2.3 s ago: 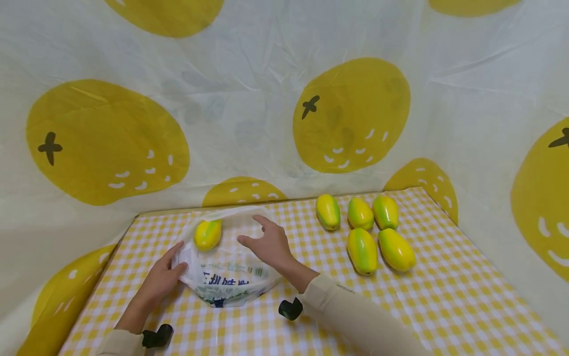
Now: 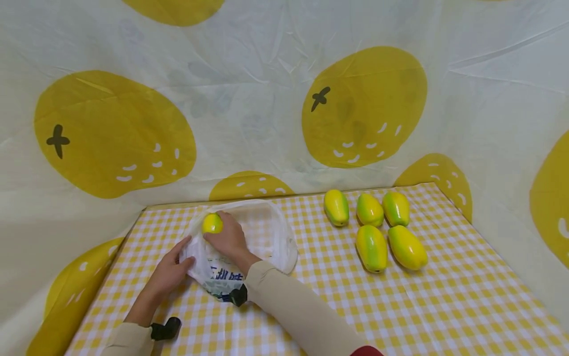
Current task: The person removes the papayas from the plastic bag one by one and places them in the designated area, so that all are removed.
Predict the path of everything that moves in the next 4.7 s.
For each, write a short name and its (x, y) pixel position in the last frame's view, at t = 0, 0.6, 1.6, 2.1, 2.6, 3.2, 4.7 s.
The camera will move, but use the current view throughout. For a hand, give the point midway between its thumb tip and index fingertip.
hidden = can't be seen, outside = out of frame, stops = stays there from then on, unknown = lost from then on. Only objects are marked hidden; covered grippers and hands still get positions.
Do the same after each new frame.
yellow-green papaya: (212, 225) (214, 227) (237, 225) (261, 223) (286, 226) (311, 228) (340, 240)
right hand: (215, 223) (217, 226) (239, 226) (266, 223) (292, 227) (318, 229) (349, 241)

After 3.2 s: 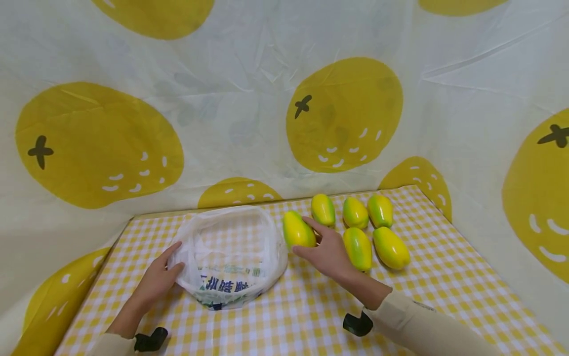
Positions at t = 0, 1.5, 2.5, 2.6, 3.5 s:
yellow-green papaya: (298, 231) (327, 243) (324, 246) stops
right hand: (304, 232) (334, 243) (332, 247) stops

